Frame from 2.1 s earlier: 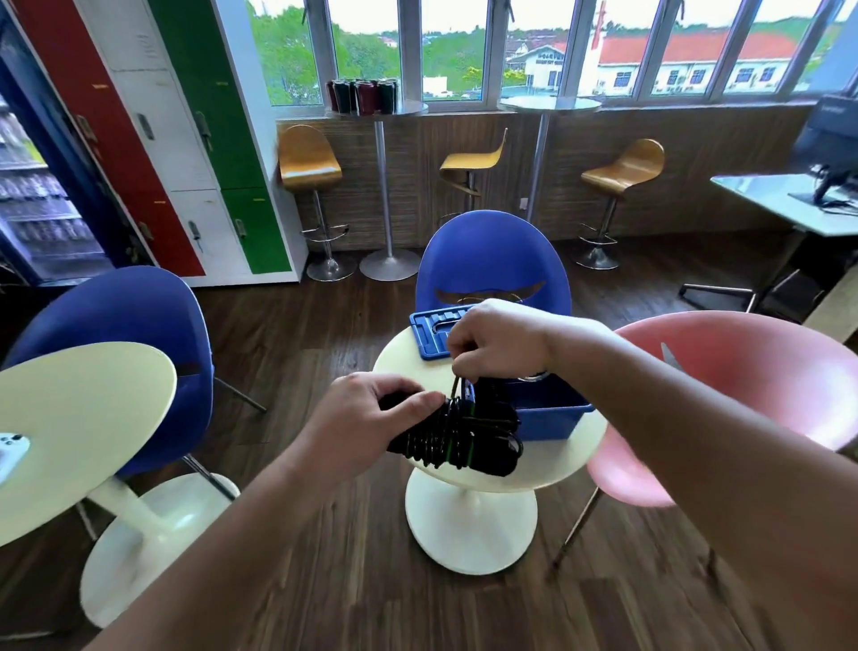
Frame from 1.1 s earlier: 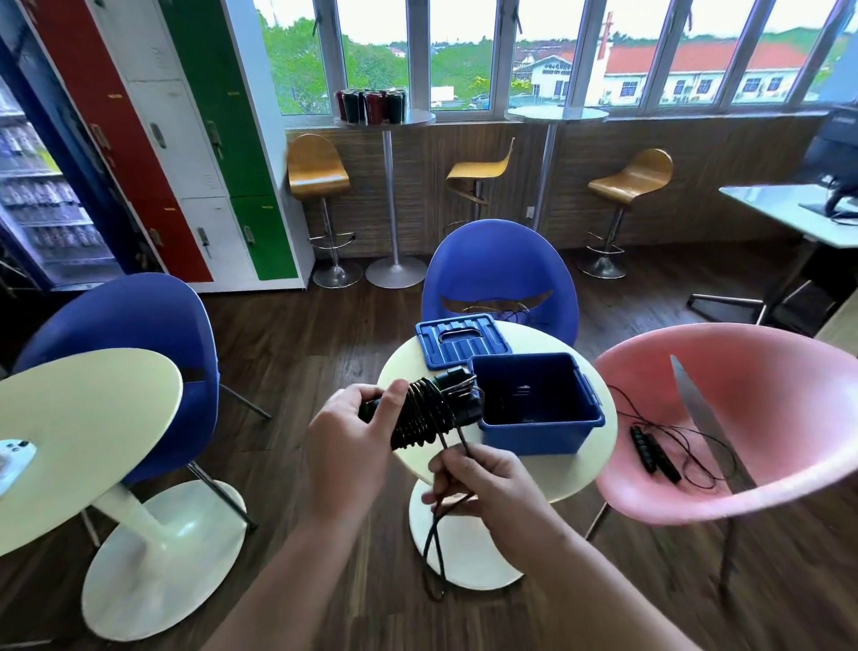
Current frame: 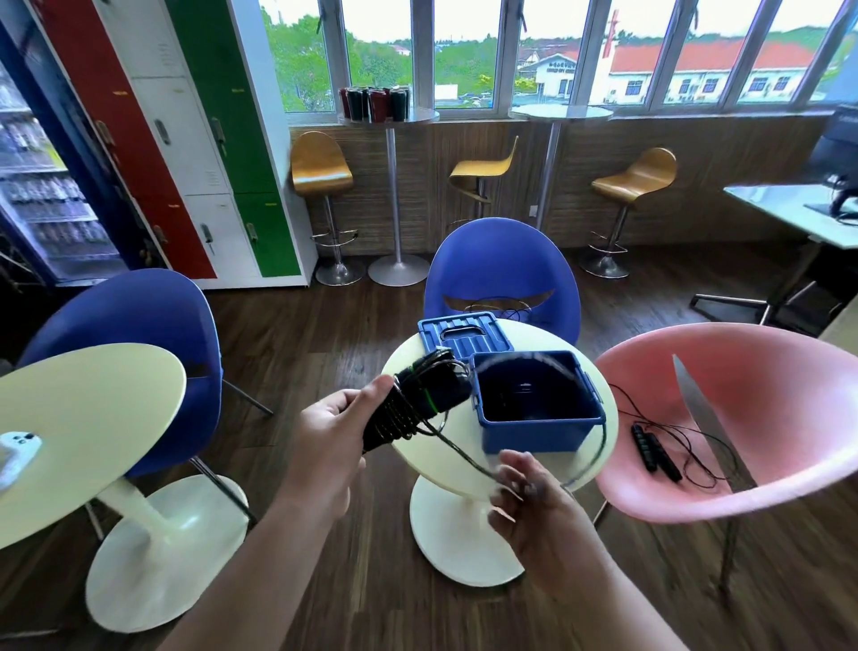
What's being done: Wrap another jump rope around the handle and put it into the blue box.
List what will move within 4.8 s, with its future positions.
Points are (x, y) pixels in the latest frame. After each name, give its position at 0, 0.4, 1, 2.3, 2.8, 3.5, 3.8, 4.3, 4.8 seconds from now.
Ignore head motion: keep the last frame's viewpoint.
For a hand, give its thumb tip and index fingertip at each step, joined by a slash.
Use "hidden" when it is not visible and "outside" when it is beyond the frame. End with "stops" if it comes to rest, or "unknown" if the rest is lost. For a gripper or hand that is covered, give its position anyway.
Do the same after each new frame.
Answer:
black jump rope with green-ringed handles: (416, 400) (431, 419) (416, 416) (430, 406) (437, 399) (426, 405) (424, 402) (437, 410) (456, 451)
left hand: (379, 375)/(384, 403) (418, 396)/(398, 412) (406, 390)/(383, 402) (435, 391)/(398, 385) (448, 390)/(407, 378) (421, 382)/(392, 382) (412, 375)/(389, 382) (418, 379)/(402, 399) (449, 422)/(429, 432)
right hand: (514, 472)/(498, 467) (488, 509)/(500, 459) (570, 427)/(556, 384) (459, 394)/(468, 407) (458, 420)/(464, 428) (452, 493)/(457, 527) (468, 512)/(442, 544) (439, 520)/(441, 542) (489, 418)/(480, 426)

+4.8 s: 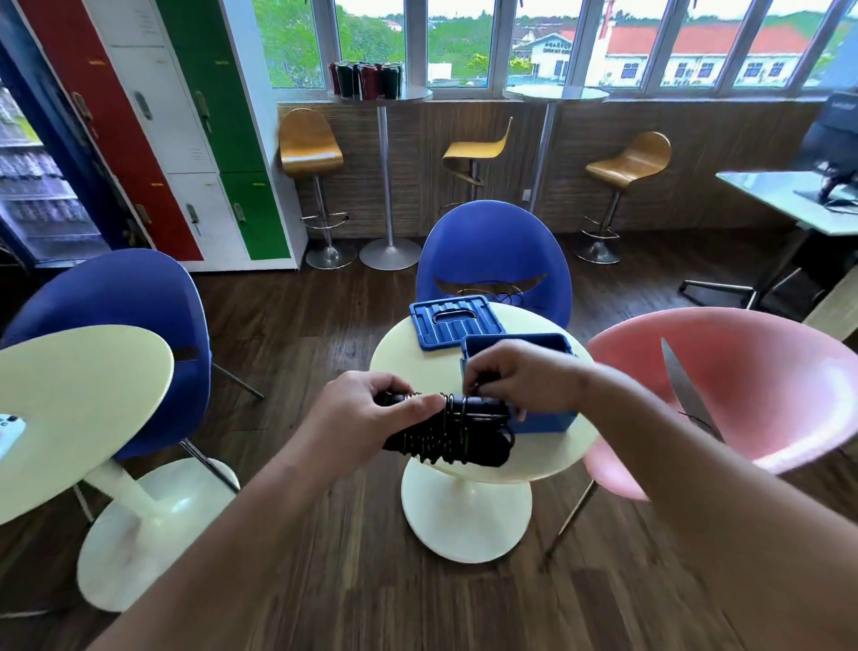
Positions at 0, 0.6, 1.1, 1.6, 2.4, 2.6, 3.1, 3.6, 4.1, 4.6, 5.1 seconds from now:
black jump rope with green-ringed handles: (448, 430) (430, 401) (483, 431) (458, 456) (442, 438) (429, 439) (438, 473) (428, 469) (426, 463) (407, 433) (407, 444)
left hand: (441, 400)/(421, 411) (430, 380)/(409, 386) (472, 416)/(460, 427) (455, 437)/(462, 418) (451, 475)/(431, 434) (437, 474)/(424, 437) (439, 515)/(457, 441) (434, 501)/(443, 431) (443, 465)/(446, 430) (416, 429)/(419, 402) (416, 430)/(413, 389)
right hand: (481, 397)/(471, 405) (456, 377)/(461, 377) (476, 376)/(485, 372) (458, 393)/(464, 379) (449, 362)/(457, 378) (441, 406)/(428, 366) (431, 384)/(456, 387) (445, 347)/(486, 379) (447, 423)/(484, 469) (443, 436)/(456, 487) (458, 432)/(445, 397)

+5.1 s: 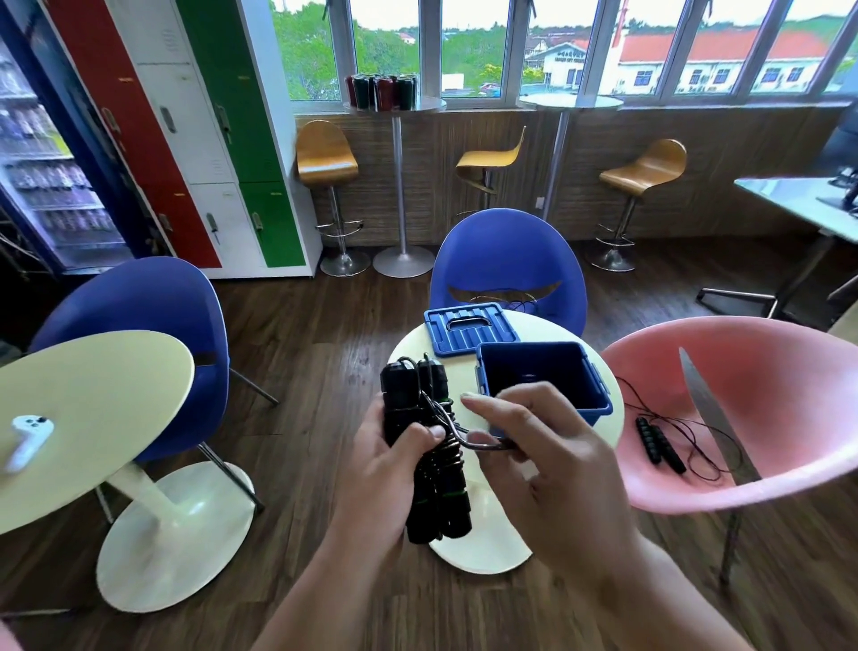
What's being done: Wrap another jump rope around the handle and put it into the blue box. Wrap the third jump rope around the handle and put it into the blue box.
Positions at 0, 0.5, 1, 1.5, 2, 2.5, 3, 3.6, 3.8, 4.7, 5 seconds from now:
black jump rope with green-ringed handles: (429, 450) (415, 439) (450, 415) (489, 419) (556, 382) (545, 400) (530, 384) hidden hidden hidden hidden
left hand: (437, 436)/(434, 395) (413, 416)/(421, 385) (427, 411)/(438, 398) (484, 432)/(489, 428) (547, 390)/(554, 388) (538, 387)/(531, 393) (530, 389)/(515, 374) (591, 341)/(589, 336) (654, 347)/(652, 348) (675, 416)/(668, 420) (654, 440)/(636, 433)
right hand: (480, 438)/(467, 403) (439, 443)/(445, 401) (443, 436)/(426, 425) (498, 427)/(494, 414) (567, 383)/(559, 381) (546, 385)/(551, 390) (539, 400)/(547, 406) (595, 347)/(592, 345) (660, 354)/(657, 354) (706, 418)/(707, 422) (675, 433)/(687, 437)

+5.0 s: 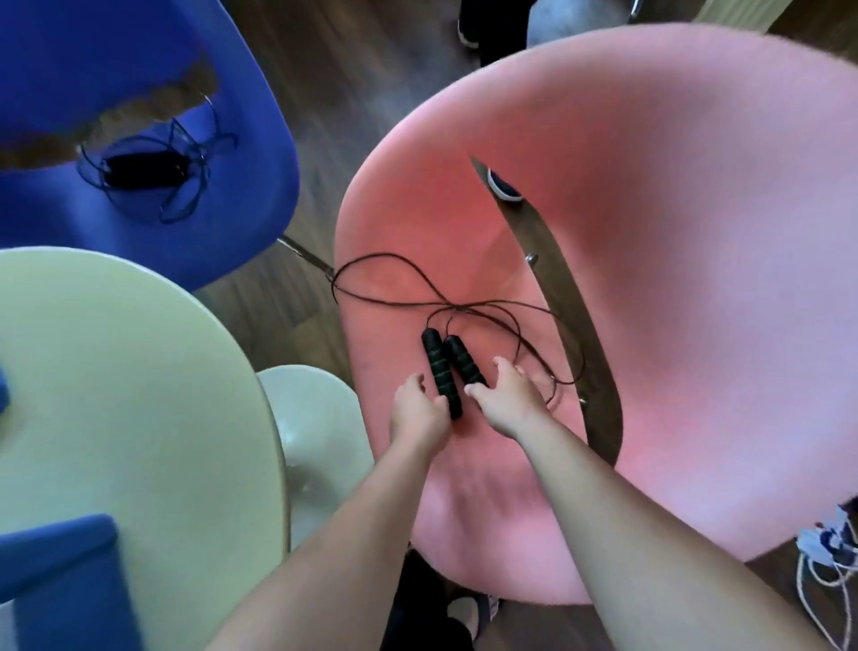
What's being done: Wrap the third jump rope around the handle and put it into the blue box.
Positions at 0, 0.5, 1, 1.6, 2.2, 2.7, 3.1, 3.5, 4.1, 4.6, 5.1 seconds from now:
black jump rope with green-ringed handles: (453, 368) (458, 373) (477, 409) outside hidden hidden hidden hidden hidden hidden hidden
left hand: (441, 402)/(419, 379) (463, 423)/(463, 401) (455, 515)/(469, 482) unknown
right hand: (469, 386)/(499, 360) (435, 388)/(472, 376) (458, 453)/(463, 439) outside unknown

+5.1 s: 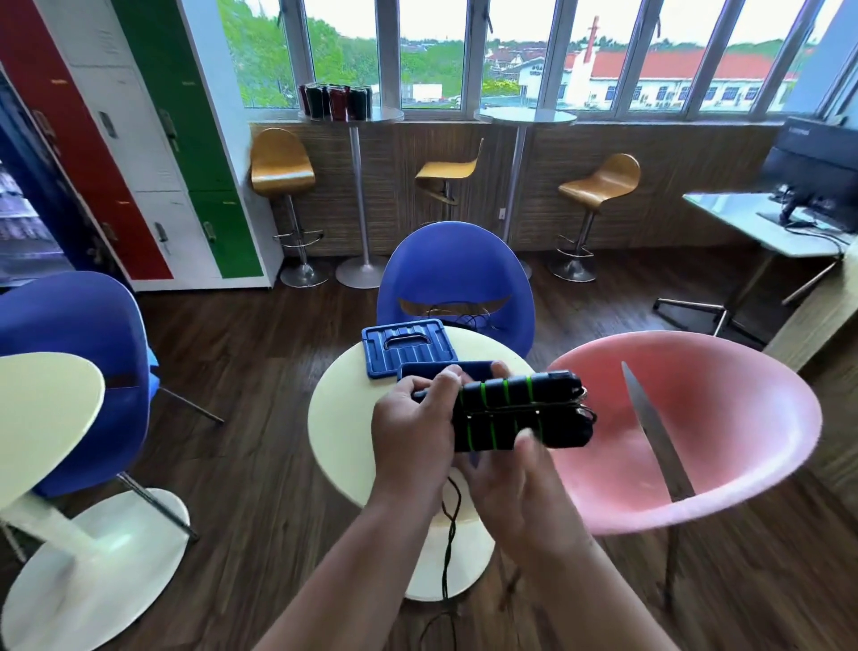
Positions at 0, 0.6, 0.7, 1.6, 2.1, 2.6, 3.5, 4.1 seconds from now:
black jump rope with green-ringed handles: (509, 412) (464, 492) (462, 494) (449, 438) (472, 524) (404, 469) (427, 499) (421, 418)
left hand: (457, 365)/(463, 392) (427, 420)/(415, 448) (428, 423)/(416, 449) (398, 378)/(394, 411) (427, 441)/(408, 472) (374, 414)/(367, 441) (402, 417)/(381, 439) (359, 374)/(355, 394)
right hand: (476, 444)/(459, 391) (503, 432)/(534, 465) (504, 392)/(532, 429) (377, 547)/(383, 575) (462, 478)/(477, 494) (401, 488)/(393, 524) (428, 425)/(451, 448) (409, 507)/(419, 554)

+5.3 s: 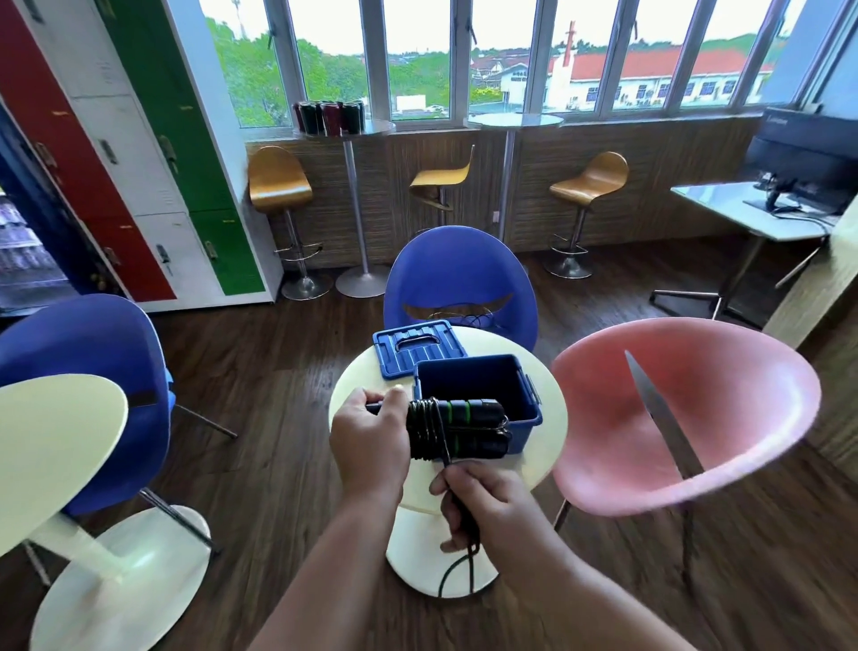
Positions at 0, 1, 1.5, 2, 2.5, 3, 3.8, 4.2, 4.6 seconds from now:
black jump rope with green-ringed handles: (448, 428) (460, 470) (433, 419) (445, 405) (456, 475) (422, 420) (458, 406) (464, 400) (484, 481)
left hand: (392, 388)/(394, 413) (430, 400)/(414, 422) (380, 371)/(379, 394) (388, 372)/(386, 392) (423, 400)/(404, 424) (377, 376)/(376, 401) (392, 385)/(420, 394) (445, 387)/(453, 408) (476, 481)/(477, 459)
right hand: (447, 468)/(434, 498) (464, 398)/(499, 402) (426, 475)/(420, 499) (460, 472)/(462, 476) (468, 414)/(495, 422) (436, 437)/(432, 472) (484, 426)/(489, 440) (491, 423)/(508, 459) (523, 465)/(533, 470)

